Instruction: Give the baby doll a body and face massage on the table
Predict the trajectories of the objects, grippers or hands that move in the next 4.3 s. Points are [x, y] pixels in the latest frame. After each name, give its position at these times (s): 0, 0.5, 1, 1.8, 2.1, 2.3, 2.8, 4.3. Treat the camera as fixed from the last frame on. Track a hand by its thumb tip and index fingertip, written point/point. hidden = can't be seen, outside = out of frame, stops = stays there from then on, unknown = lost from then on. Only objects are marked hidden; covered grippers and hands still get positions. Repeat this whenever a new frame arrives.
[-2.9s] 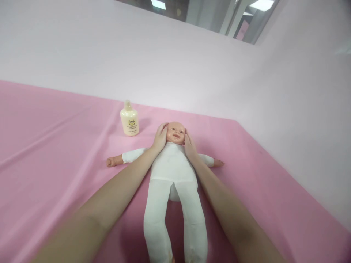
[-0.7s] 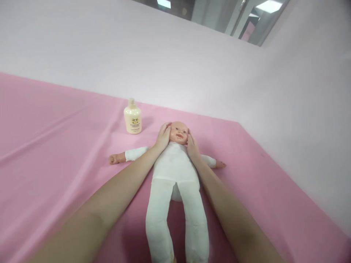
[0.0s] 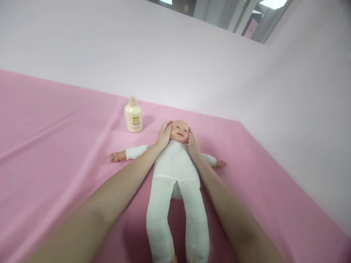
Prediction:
left hand: [170, 125]/[173, 122] [171, 125]/[173, 122] [170, 125]/[173, 121] [171, 125]/[173, 121] [178, 129]/[177, 120] stops

